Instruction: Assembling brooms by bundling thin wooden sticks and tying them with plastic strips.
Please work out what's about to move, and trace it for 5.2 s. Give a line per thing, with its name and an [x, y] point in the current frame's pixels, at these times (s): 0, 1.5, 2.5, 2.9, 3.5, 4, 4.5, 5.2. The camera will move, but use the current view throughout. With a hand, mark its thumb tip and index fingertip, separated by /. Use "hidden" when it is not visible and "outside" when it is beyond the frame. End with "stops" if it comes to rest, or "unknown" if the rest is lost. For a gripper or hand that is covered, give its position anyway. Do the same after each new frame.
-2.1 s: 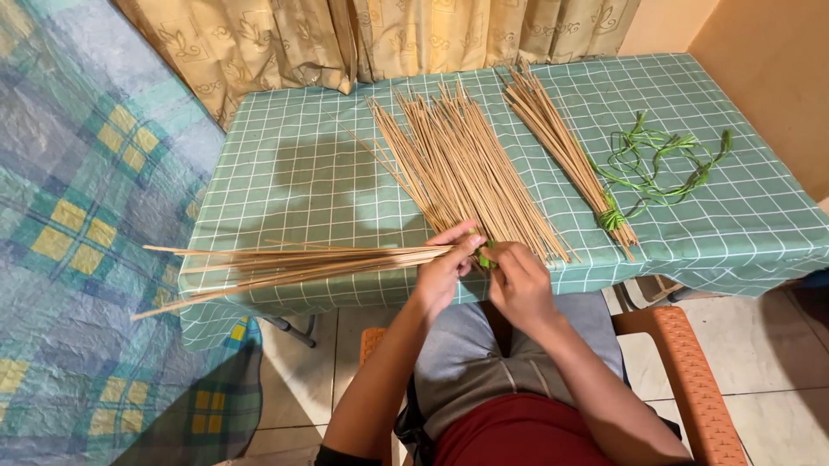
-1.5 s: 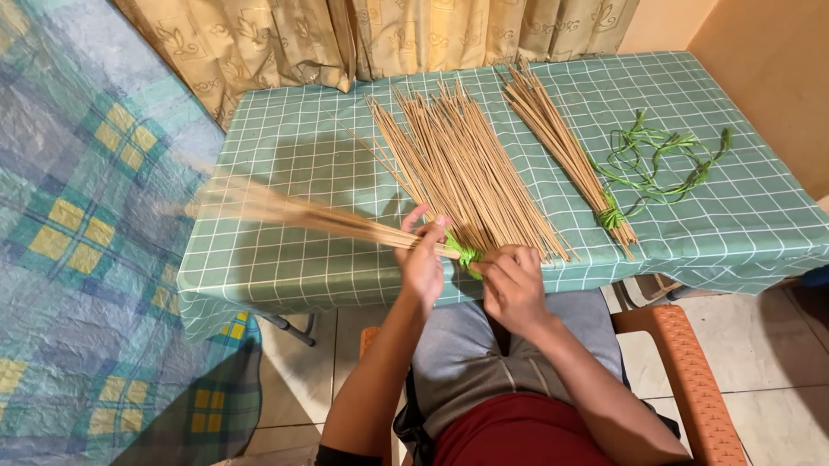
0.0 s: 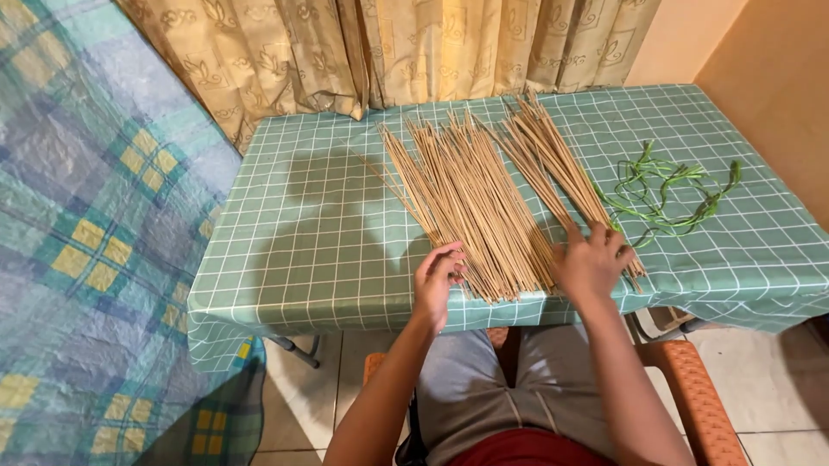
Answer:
untied bunch of thin wooden sticks: hidden [400, 261] [408, 202] [440, 184] [442, 188] [444, 191] [417, 168] [432, 173]
left hand: [454, 255]/[458, 244] [427, 237]/[439, 247] [449, 246]/[463, 253] [447, 246]/[463, 246] [451, 250]/[464, 240] [450, 242]/[471, 237] [446, 242]/[456, 245] [453, 248]/[467, 255]
right hand: [560, 247]/[570, 227] [534, 253]/[537, 247] [490, 288]/[486, 286] [526, 277]/[530, 275] [560, 256]/[560, 256] [492, 287]/[488, 286] [467, 334]/[472, 318] [512, 274]/[518, 277]

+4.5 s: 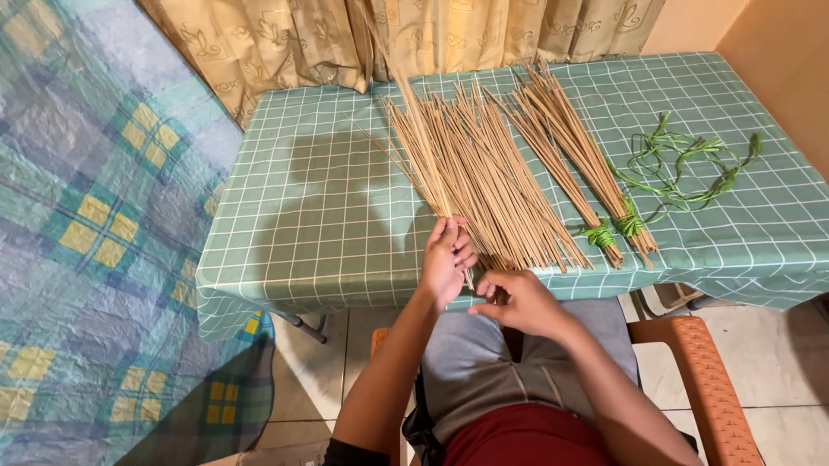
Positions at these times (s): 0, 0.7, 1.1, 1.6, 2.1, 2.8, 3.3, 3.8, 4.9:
untied bunch of thin wooden sticks: [422, 142] [438, 148] [446, 153] [447, 149] [452, 143] [444, 143] [452, 154] [451, 157] [440, 144]
left hand: [453, 219]/[463, 222] [459, 225]/[474, 232] [458, 227]/[473, 235] [464, 226]/[479, 219] [462, 227]/[481, 236] [466, 225]/[485, 236] [464, 227]/[488, 227] [462, 227]/[485, 225] [472, 231]/[478, 231]
right hand: [473, 311]/[478, 295] [520, 252]/[525, 254] [567, 238]/[570, 237] [525, 254]/[520, 253] [478, 281]/[480, 279] [484, 295]/[495, 288] [546, 256]/[559, 247] [582, 239]/[578, 238] [484, 287]/[484, 288]

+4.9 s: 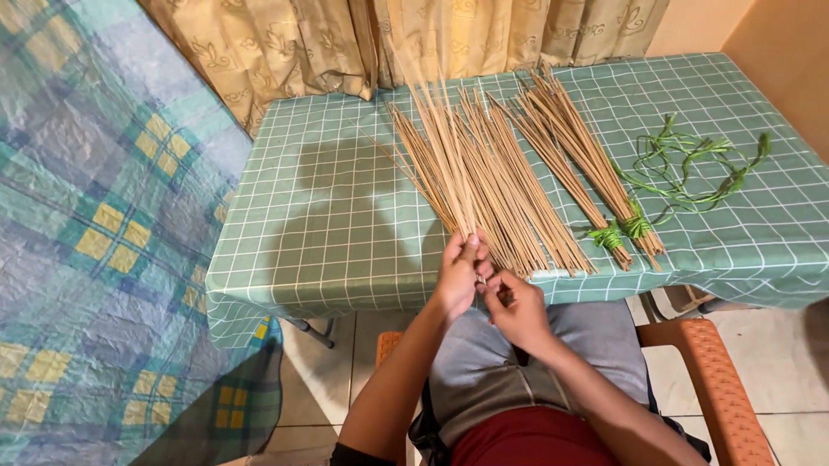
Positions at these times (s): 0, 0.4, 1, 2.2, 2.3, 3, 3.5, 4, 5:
untied bunch of thin wooden sticks: [443, 149] [441, 153] [446, 156] [456, 150] [455, 152] [472, 150] [469, 158] [471, 157] [457, 147]
left hand: [476, 234]/[482, 234] [458, 228]/[483, 247] [465, 229]/[484, 244] [472, 229]/[496, 240] [471, 229]/[492, 247] [482, 232]/[498, 249] [477, 234]/[488, 253] [476, 233]/[488, 252] [475, 226]/[493, 242]
right hand: [488, 290]/[489, 292] [490, 299]/[497, 292] [560, 263]/[573, 257] [494, 277]/[496, 276] [493, 276]/[496, 276] [496, 297]/[508, 288] [565, 257]/[576, 256] [577, 249]/[581, 254] [491, 286]/[494, 293]

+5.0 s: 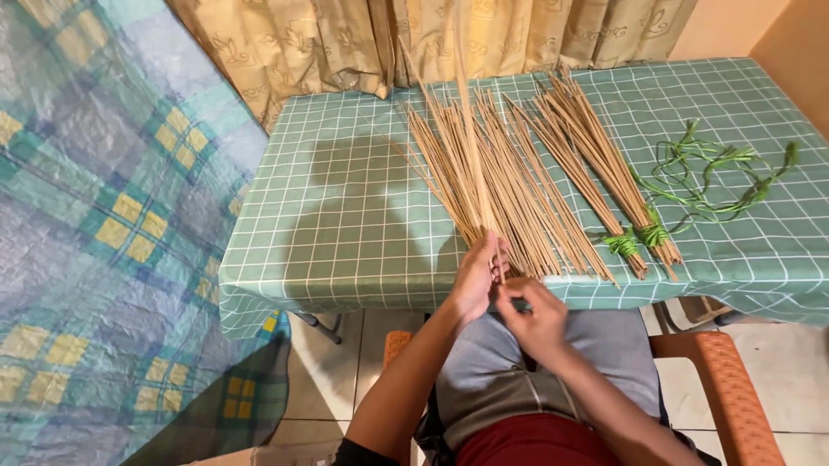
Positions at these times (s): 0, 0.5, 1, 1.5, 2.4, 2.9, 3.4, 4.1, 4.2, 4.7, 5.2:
untied bunch of thin wooden sticks: [471, 149] [460, 150] [481, 149] [472, 145] [468, 148] [480, 149] [467, 149] [468, 153] [464, 149] [450, 142] [460, 140]
left hand: [487, 229]/[504, 245] [464, 223]/[497, 239] [486, 234]/[504, 258] [478, 232]/[495, 255] [487, 236]/[510, 243] [492, 238]/[514, 247] [494, 237]/[507, 247] [492, 238]/[505, 248] [490, 237]/[505, 248] [478, 234]/[491, 245] [481, 235]/[495, 248]
right hand: [500, 290]/[503, 297] [494, 295]/[505, 297] [522, 274]/[526, 277] [593, 265]/[599, 266] [562, 259]/[557, 263] [517, 281]/[512, 281] [516, 280]/[514, 281] [513, 300]/[519, 286] [511, 297]/[517, 287] [578, 257]/[580, 255] [598, 268]/[606, 269]

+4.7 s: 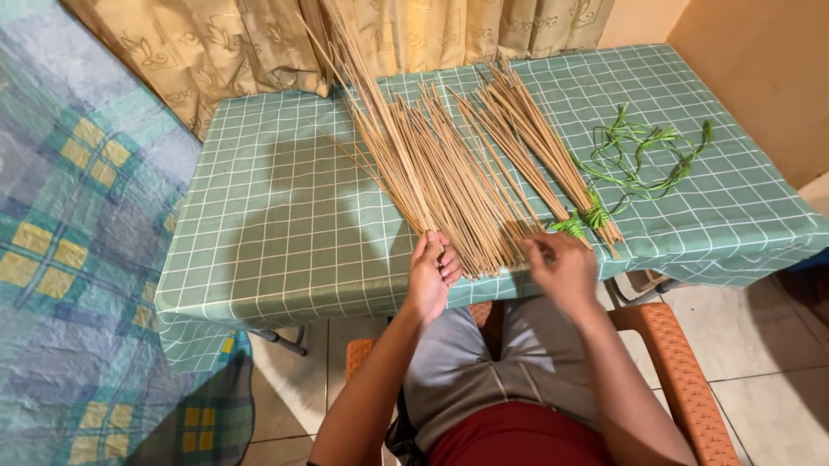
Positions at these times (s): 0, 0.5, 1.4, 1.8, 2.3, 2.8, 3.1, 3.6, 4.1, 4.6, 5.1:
untied bunch of thin wooden sticks: [392, 140] [403, 137] [419, 152] [431, 153] [433, 149] [408, 149] [429, 146] [428, 151] [468, 128] [458, 135] [458, 138]
left hand: [430, 232]/[443, 241] [433, 232]/[448, 243] [442, 231]/[463, 229] [448, 236]/[471, 241] [451, 240]/[461, 244] [421, 228]/[448, 250] [434, 231]/[456, 250] [442, 233]/[460, 246] [462, 251]/[475, 270] [458, 243]/[472, 262] [445, 235]/[452, 222]
right hand: [528, 245]/[529, 243] [549, 253]/[555, 253] [495, 259]/[490, 261] [471, 278]/[472, 279] [463, 294]/[470, 293] [457, 314]/[462, 302] [462, 323]/[466, 297] [470, 276]/[477, 274] [473, 172]/[449, 173] [464, 172]/[446, 185] [510, 229]/[518, 228]

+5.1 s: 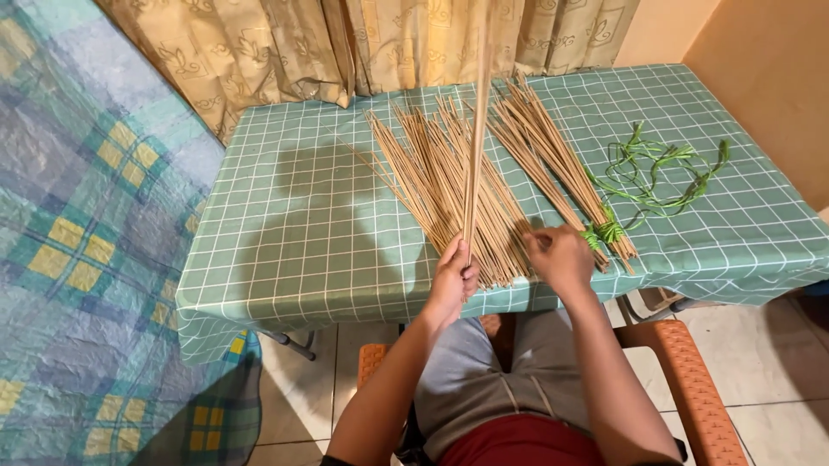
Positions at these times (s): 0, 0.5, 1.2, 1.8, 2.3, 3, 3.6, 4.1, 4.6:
untied bunch of thin wooden sticks: [477, 149] [453, 155] [449, 151] [449, 156] [441, 159] [452, 156] [506, 153] [481, 152] [462, 152]
left hand: [461, 243]/[468, 231] [452, 237]/[451, 217] [442, 232]/[450, 215] [467, 238]/[448, 214] [430, 227]/[437, 208] [450, 238]/[455, 222] [478, 256]/[485, 240] [460, 244]/[467, 232] [449, 238]/[451, 226]
right hand: [525, 240]/[533, 240] [548, 239]/[548, 237] [512, 274]/[509, 269] [465, 298]/[465, 296] [461, 306]/[466, 304] [471, 299]/[482, 288] [511, 169]/[489, 184] [510, 192]/[505, 185] [514, 254]/[518, 255]

